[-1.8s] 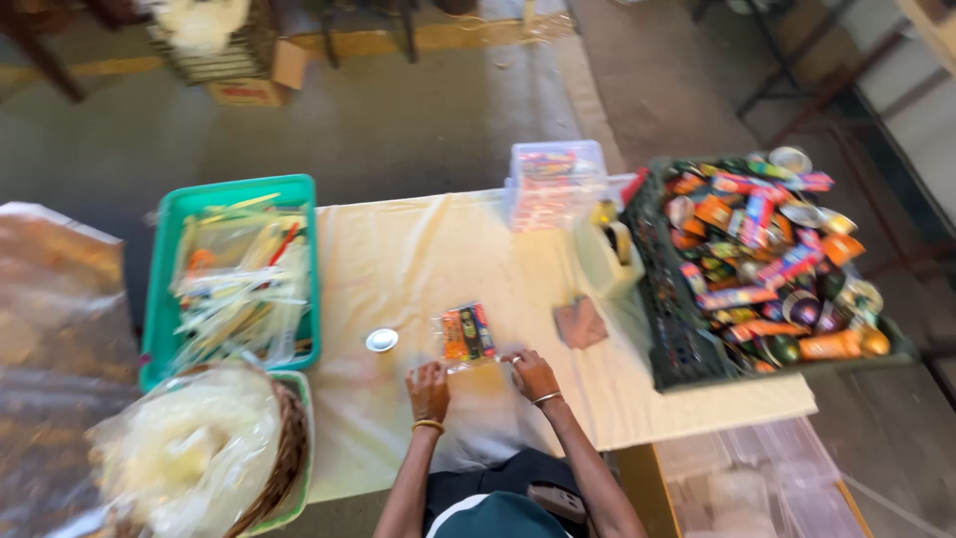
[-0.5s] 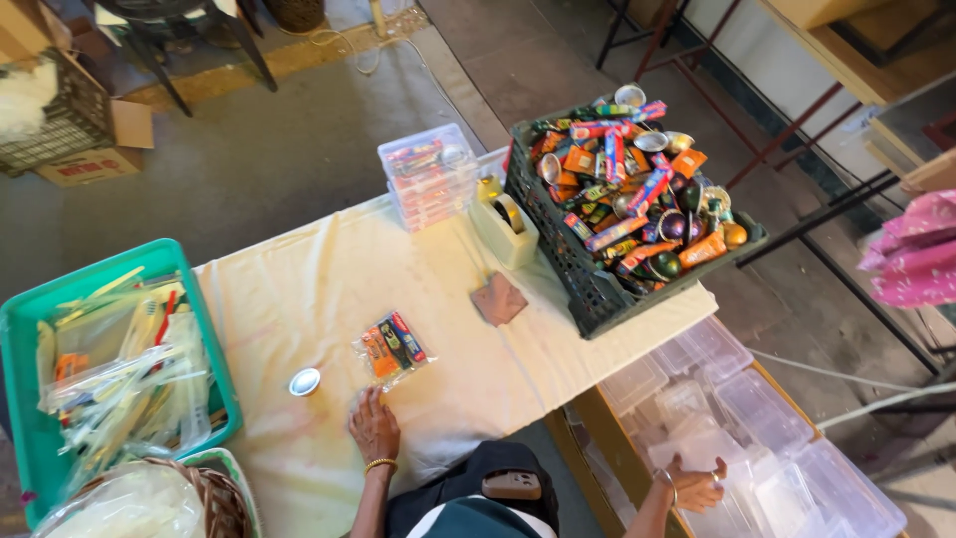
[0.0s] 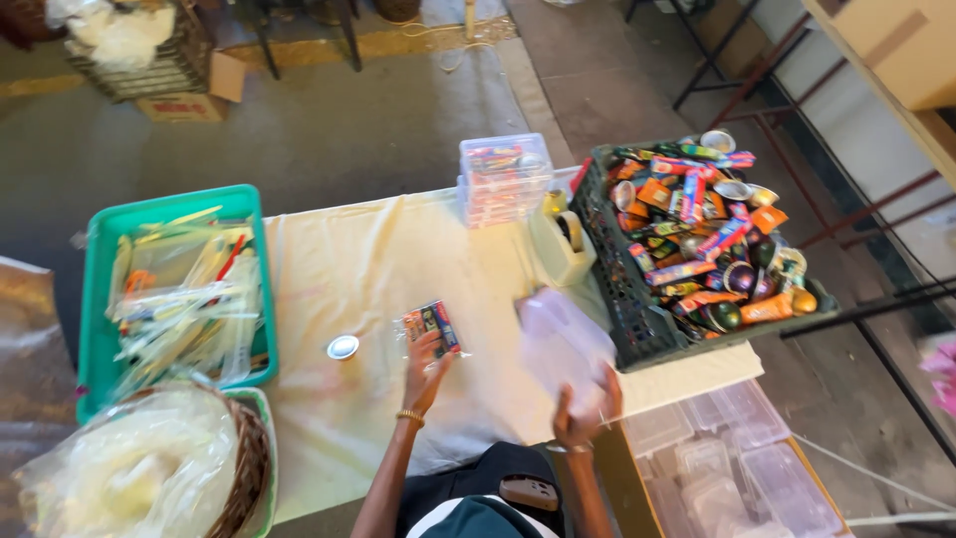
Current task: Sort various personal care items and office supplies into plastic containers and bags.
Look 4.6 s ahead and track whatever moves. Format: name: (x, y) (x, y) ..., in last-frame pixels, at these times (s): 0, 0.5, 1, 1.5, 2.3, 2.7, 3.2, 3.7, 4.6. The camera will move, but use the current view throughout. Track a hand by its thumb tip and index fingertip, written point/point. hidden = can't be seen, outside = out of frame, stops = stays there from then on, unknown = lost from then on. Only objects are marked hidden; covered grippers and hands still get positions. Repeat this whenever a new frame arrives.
clear hinged plastic box: (568, 348) (416, 323) (428, 341) (430, 341) (426, 344) (435, 328) (398, 310) (395, 312) (452, 326)
clear packet of toiletries: (432, 330) (432, 330) (432, 330) (432, 330) (432, 330) (432, 330) (448, 329) (462, 321) (450, 334)
left hand: (451, 355)/(433, 332) (402, 341)/(394, 323) (366, 341)/(396, 330) (425, 342)/(388, 318) (411, 355)/(380, 319) (368, 350)/(390, 308) (367, 346)/(358, 331) (365, 348)/(366, 337) (445, 369)/(413, 351)
right hand: (565, 382)/(607, 366) (461, 329)/(453, 326) (465, 341)/(466, 328) (463, 346)/(466, 341) (496, 326)/(500, 324) (479, 344)/(479, 340) (443, 353)/(441, 366) (480, 336)/(479, 338) (481, 340)/(487, 346)

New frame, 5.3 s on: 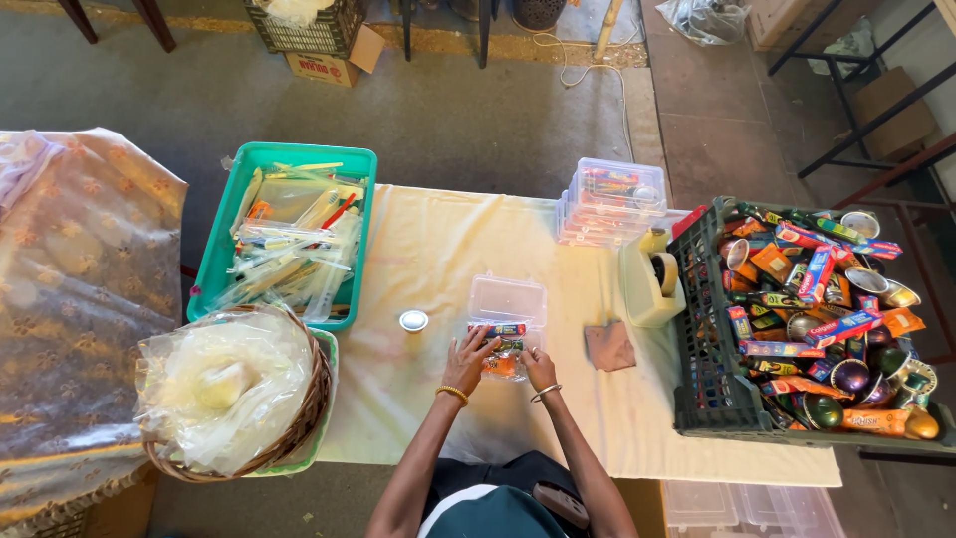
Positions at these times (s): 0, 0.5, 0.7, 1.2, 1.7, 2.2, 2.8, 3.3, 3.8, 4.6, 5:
clear packet of toiletries: (500, 348) (497, 351) (496, 353) (496, 357) (497, 359) (491, 356) (492, 358) (492, 358) (487, 338) stops
foil-topped gold capsule: (412, 320) (412, 320) (412, 320) (412, 320) (412, 320) (411, 328) (533, 363) (534, 366) (520, 355) stops
left hand: (484, 363)/(499, 337) (479, 358)/(495, 343) (477, 358)/(493, 344) (479, 352)/(489, 338) (481, 364)/(490, 335) (425, 341)/(420, 326) (539, 398)/(542, 358) (532, 391)/(542, 370) (514, 376)/(532, 355) (451, 332)/(447, 328) (464, 337)/(456, 333)
right hand: (522, 349)/(519, 357) (515, 369)/(529, 355) (509, 369)/(508, 333) (511, 375)/(507, 336) (518, 367)/(509, 336) (510, 375)/(506, 336) (568, 343)/(564, 346) (549, 325)/(548, 318) (553, 337)/(546, 321) (527, 350)/(544, 336) (528, 355)/(545, 340)

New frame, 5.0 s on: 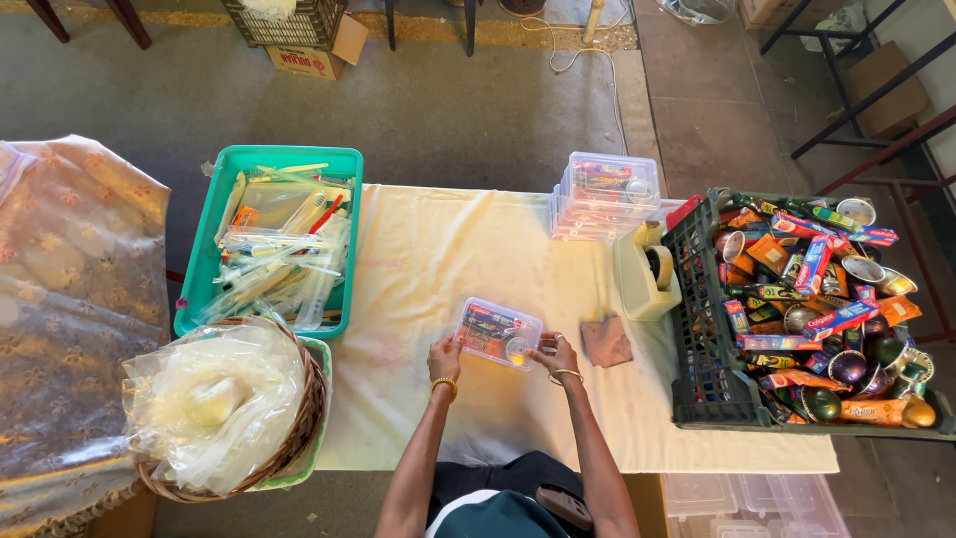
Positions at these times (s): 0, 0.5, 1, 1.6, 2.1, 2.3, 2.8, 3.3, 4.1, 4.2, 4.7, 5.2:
clear hinged plastic box: (497, 333) (500, 330) (512, 314) (620, 166) (621, 161) stops
clear packet of toiletries: (488, 330) (491, 332) (500, 315) (608, 163) (609, 160) stops
foil-topped gold capsule: (517, 354) (527, 324) (538, 311) (647, 176) (647, 170) (647, 169) hidden hidden hidden hidden hidden hidden
red and blue toothpaste pack: (814, 265) (814, 265) (814, 265) (814, 265) (814, 265) (814, 265) (814, 265) (786, 243) (793, 241) (789, 242) (587, 292) (539, 339)
left hand: (460, 334)/(452, 330) (476, 345)/(469, 349) (476, 345)/(476, 345) (471, 354)/(480, 354) (470, 356)/(480, 356) (468, 355)/(478, 354) (463, 353)/(473, 352) stops
right hand: (525, 351)/(542, 335) (508, 354)/(531, 313) (513, 347)/(501, 330) (614, 199)/(603, 176) (613, 197)/(604, 178) (612, 197)/(603, 177) (727, 229)/(751, 214) (753, 268)/(796, 234) (752, 241)/(758, 222) (746, 248)/(756, 232) (583, 312)/(598, 312) (630, 302)/(635, 285)

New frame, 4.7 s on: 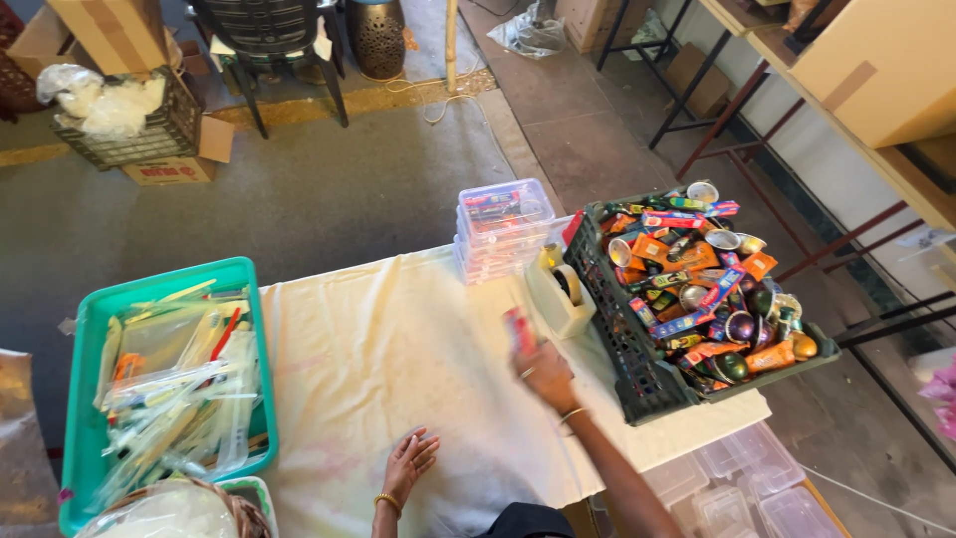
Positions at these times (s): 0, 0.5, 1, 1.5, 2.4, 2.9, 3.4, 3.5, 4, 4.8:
small dark green bottle: hidden (462, 395) (462, 395) (462, 395) (462, 395) (450, 402) (425, 385) (423, 384) (447, 407) (450, 407)
red and blue toothpaste pack: (520, 332) (486, 392) stops
silver-rimmed capsule: (620, 253) (620, 253) (620, 253) (619, 244) (488, 364) stops
pinkish brown cloth: (544, 367) (544, 367) (544, 367) (544, 367) (543, 361) (547, 369) (420, 402) (421, 395) (440, 390) (455, 397)
left hand: (415, 434)/(426, 426) (413, 432)/(424, 426) (413, 431)/(424, 423) (413, 431)/(425, 423) (432, 435)/(426, 425) (443, 427)/(445, 422) (433, 412)/(424, 396) (431, 411)/(420, 396) (447, 426)/(438, 405) (426, 415)/(436, 422)
right hand: (519, 356)/(534, 350) (560, 331)/(559, 314) (637, 248)/(643, 228) (601, 254)/(633, 255) (530, 354)/(556, 329) (539, 367)/(557, 368) (422, 417)/(423, 386) (417, 406)/(418, 384) (453, 368)/(461, 361) (460, 366)/(456, 378)

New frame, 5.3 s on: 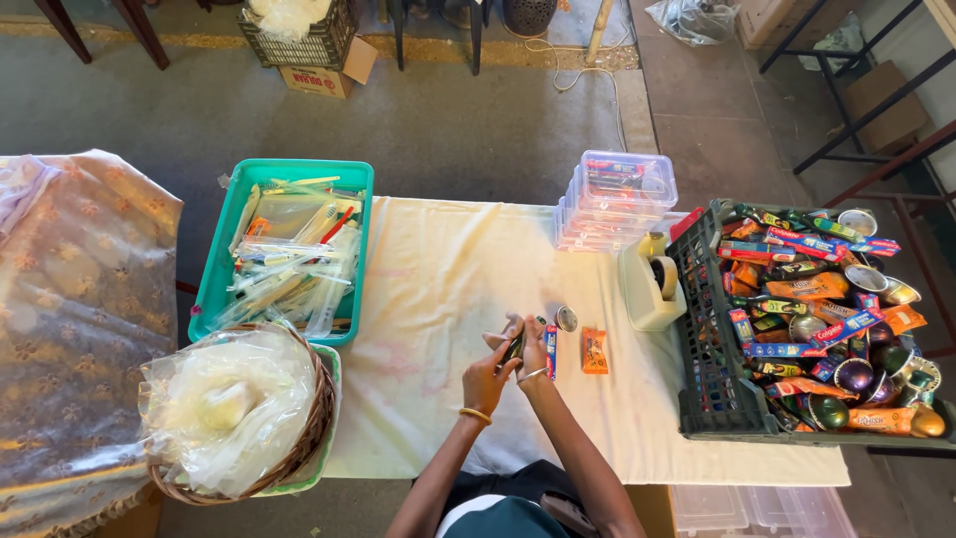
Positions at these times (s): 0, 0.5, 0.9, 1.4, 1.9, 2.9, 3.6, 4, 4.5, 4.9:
small dark green bottle: (512, 348) (530, 352) (531, 330) (519, 361) (512, 368) (528, 345) (520, 359) (526, 331) (522, 353) (498, 352)
pinkish brown cloth: (505, 335) (527, 339) (516, 345) (522, 346) (530, 347) (513, 340) (532, 343) (499, 337) (512, 361) (507, 381)
left hand: (519, 361)/(509, 342) (519, 356)/(523, 366) (519, 357)/(517, 371) (515, 376)/(504, 369) (501, 362)/(509, 383) (525, 362)/(514, 356) (510, 365)/(504, 376) (519, 359)/(507, 356) (490, 346)/(488, 343) (486, 348)/(496, 335)
right hand: (538, 317)/(512, 316) (561, 312)/(552, 311) (531, 316)/(523, 325) (537, 323)/(529, 337) (547, 316)/(541, 330) (534, 318)/(534, 320) (562, 316)/(550, 321) (523, 321)/(518, 321) (508, 339)/(512, 337) (490, 373)/(487, 361)

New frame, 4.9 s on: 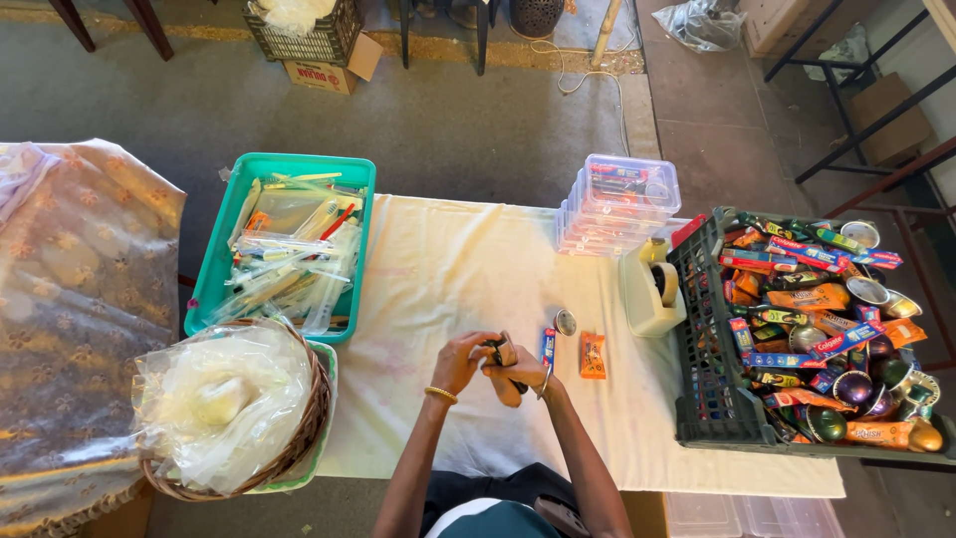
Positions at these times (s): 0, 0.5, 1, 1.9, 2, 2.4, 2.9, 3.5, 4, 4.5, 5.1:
small dark green bottle: (494, 353) (491, 354) (494, 356) (482, 345) (482, 346) (500, 335) (507, 353) (513, 340) (518, 327) (527, 359) (524, 357)
pinkish brown cloth: (503, 381) (494, 357) (499, 359) (495, 355) (494, 357) (520, 366) (522, 333) (532, 343) (503, 338) (543, 335) (518, 344)
left hand: (483, 348)/(494, 335) (491, 340)/(486, 341) (498, 354)/(488, 352) (473, 330)/(467, 335) (472, 331)/(467, 335) (478, 352)/(473, 320) (489, 345)/(491, 363) (493, 350)/(491, 335) (501, 361)/(502, 345) (507, 366)/(514, 372) (511, 367)/(515, 376)
right hand: (487, 373)/(484, 361) (476, 365)/(492, 347) (479, 372)/(489, 351) (478, 361)/(495, 343) (475, 362)/(495, 342) (510, 324)/(519, 345) (525, 325)/(519, 330) (563, 316)/(542, 316) (518, 324)/(508, 324) (564, 319)/(551, 328) (528, 319)/(523, 332)

